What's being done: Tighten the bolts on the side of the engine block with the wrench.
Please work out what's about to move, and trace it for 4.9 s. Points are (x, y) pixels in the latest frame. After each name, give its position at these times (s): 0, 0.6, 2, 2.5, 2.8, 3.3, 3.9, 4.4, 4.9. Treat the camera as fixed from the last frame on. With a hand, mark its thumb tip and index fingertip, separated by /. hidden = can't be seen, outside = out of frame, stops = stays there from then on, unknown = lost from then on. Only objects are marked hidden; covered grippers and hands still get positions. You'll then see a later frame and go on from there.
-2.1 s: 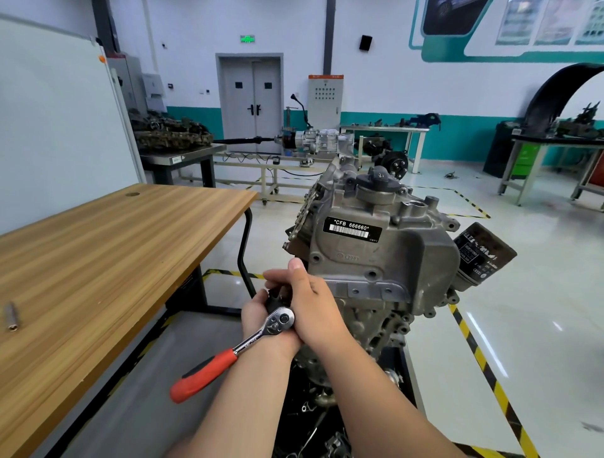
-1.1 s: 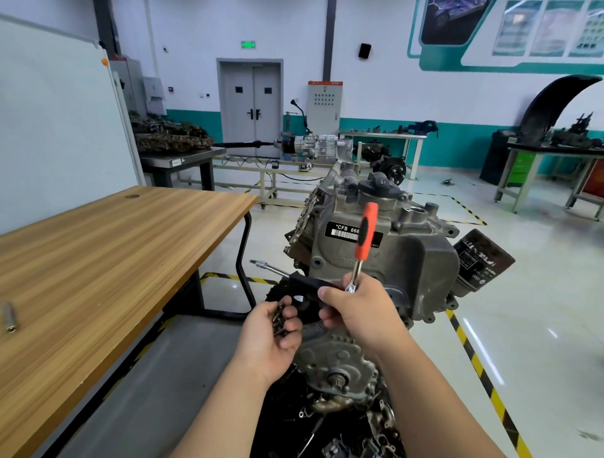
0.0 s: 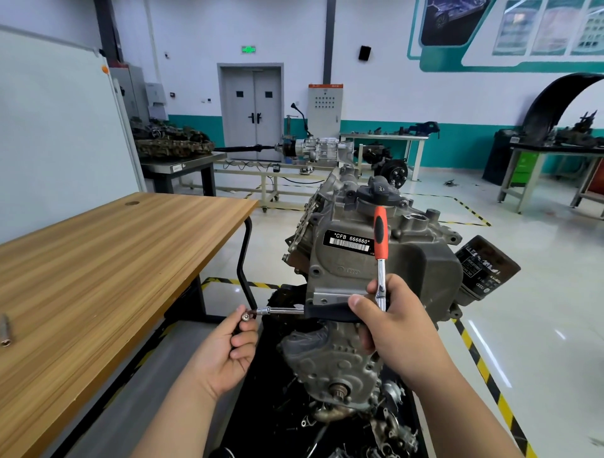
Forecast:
red-handled ratchet wrench with extension: (381, 274) (392, 279) (332, 202) (339, 226) (343, 212) (357, 204) (423, 245) (312, 217) (426, 224)
right hand: (350, 295)/(367, 297) (360, 305)/(377, 306) (322, 222)/(337, 228) (337, 248)/(351, 236) (341, 226)/(353, 230) (361, 219)/(375, 214) (368, 219)/(341, 225) (343, 219)/(352, 208) (376, 228)/(367, 235)

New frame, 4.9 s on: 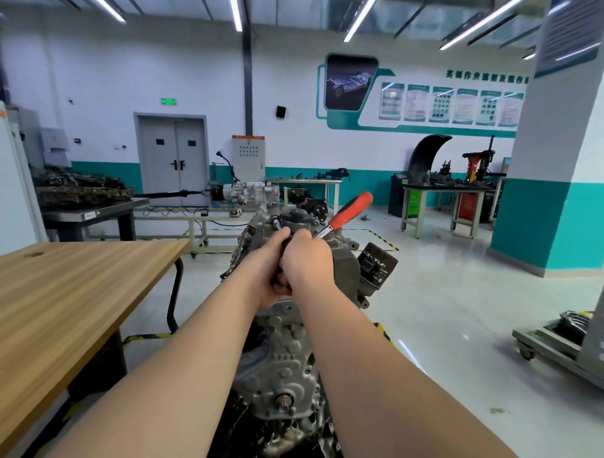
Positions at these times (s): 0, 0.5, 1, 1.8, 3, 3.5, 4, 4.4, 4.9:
red-handled ratchet wrench with extension: (327, 229) (254, 216) (318, 229) (271, 214) (327, 229) (275, 220) (319, 225) (320, 207) (251, 269)
left hand: (292, 230)/(293, 254) (280, 236)/(289, 246) (282, 244)/(270, 267) (273, 242)/(291, 252) (285, 238)/(282, 255) (280, 244)/(278, 265) (279, 234)/(284, 257) (285, 222)/(285, 237) (281, 222)/(295, 243)
right hand: (293, 235)/(289, 243) (272, 225)/(278, 221) (291, 229)/(279, 245) (269, 235)/(281, 231) (291, 247)/(290, 245) (283, 238)/(291, 237) (289, 227)/(285, 243) (297, 207)/(292, 232) (267, 259)/(286, 244)

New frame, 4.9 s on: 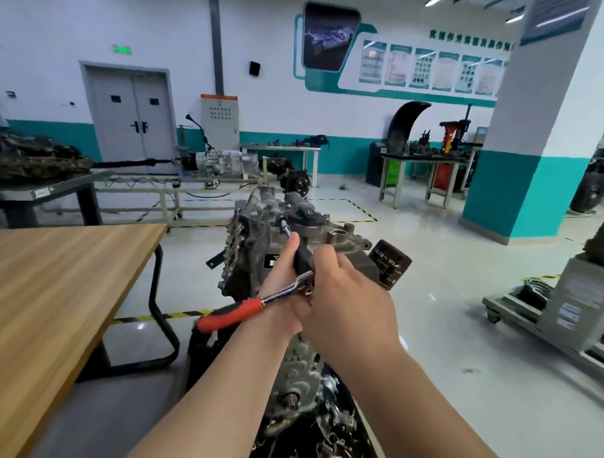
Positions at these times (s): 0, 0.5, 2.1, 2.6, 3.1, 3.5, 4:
red-handled ratchet wrench with extension: (272, 297) (324, 228) hidden hidden (283, 290) (359, 248) (304, 240)
left hand: (298, 231)/(321, 263) (313, 230)/(320, 249) unknown
right hand: (291, 286)/(317, 272) (321, 242)/(335, 243) unknown

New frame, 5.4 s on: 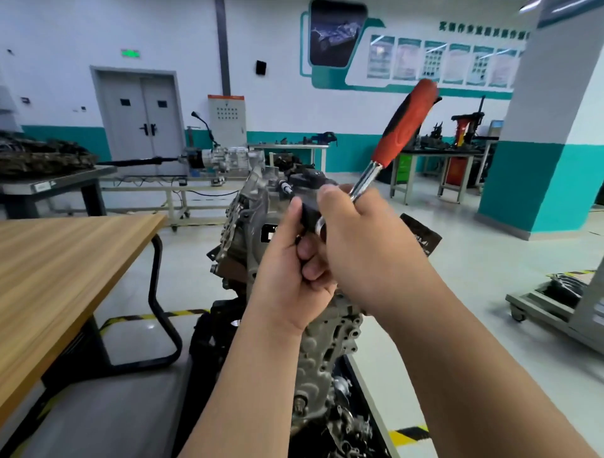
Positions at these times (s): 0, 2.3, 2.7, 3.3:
red-handled ratchet wrench with extension: (368, 176) (383, 229) (376, 209) (347, 188)
left hand: (299, 204)/(313, 223) (308, 228)/(312, 256) unknown
right hand: (321, 185)/(315, 219) (334, 223)/(312, 263) (325, 207)/(317, 228) (306, 202)/(314, 211)

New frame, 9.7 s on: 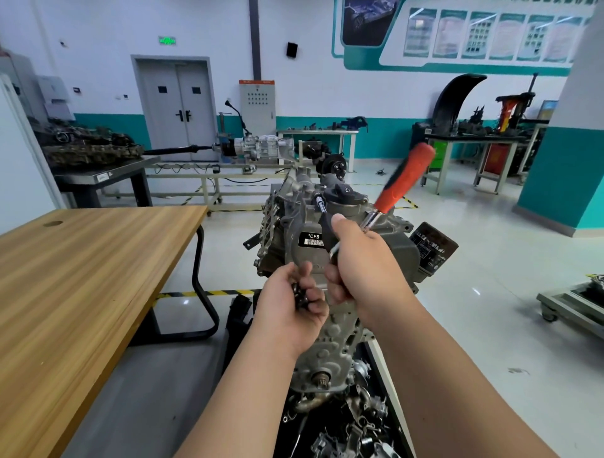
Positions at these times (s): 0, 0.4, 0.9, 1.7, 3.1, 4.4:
red-handled ratchet wrench with extension: (371, 218) (384, 224) (297, 221) (342, 214) (351, 360) (361, 400)
handful of dark bolts: (300, 297) (299, 301) (324, 296) hidden (267, 335) (291, 361)
left hand: (298, 270)/(308, 273) (301, 280)/(304, 277) (316, 250)/(332, 259) (331, 248)/(334, 259) (264, 305)/(275, 308) (288, 329)/(303, 333)
right hand: (337, 215)/(336, 248) (337, 212)/(326, 237) (303, 230)/(326, 246) (310, 220)/(319, 251) (309, 373)/(298, 365) (331, 413)/(319, 404)

